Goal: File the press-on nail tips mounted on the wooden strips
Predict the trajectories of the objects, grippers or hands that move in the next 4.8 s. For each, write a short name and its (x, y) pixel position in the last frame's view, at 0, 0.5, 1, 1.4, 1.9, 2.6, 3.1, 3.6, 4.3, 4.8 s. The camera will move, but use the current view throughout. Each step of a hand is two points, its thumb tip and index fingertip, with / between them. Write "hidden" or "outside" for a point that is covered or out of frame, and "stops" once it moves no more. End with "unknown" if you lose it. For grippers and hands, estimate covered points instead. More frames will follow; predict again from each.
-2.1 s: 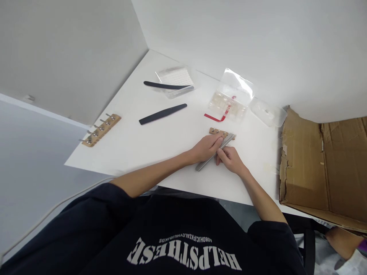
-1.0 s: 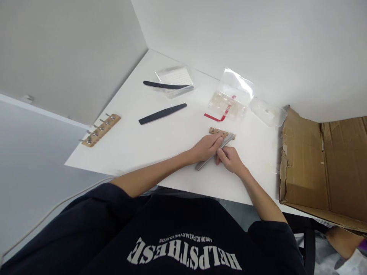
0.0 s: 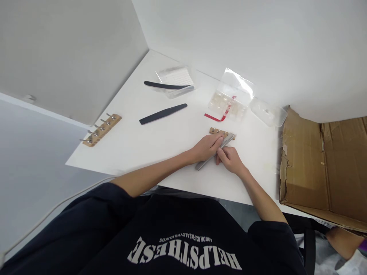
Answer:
grey nail file: (215, 153) (215, 153) (215, 153) (215, 153) (215, 153) (222, 150) (224, 147) stops
left hand: (223, 138)/(220, 146) (222, 138)/(220, 146) (223, 138)/(219, 146) (223, 137)/(220, 146) (223, 137)/(220, 146) (222, 141)/(225, 143) (222, 140)/(227, 140) stops
right hand: (216, 148)/(217, 165) (216, 148)/(218, 164) (216, 148)/(218, 164) (216, 148)/(218, 164) (217, 147)/(218, 164) (225, 141)/(223, 157) (228, 140)/(223, 154) stops

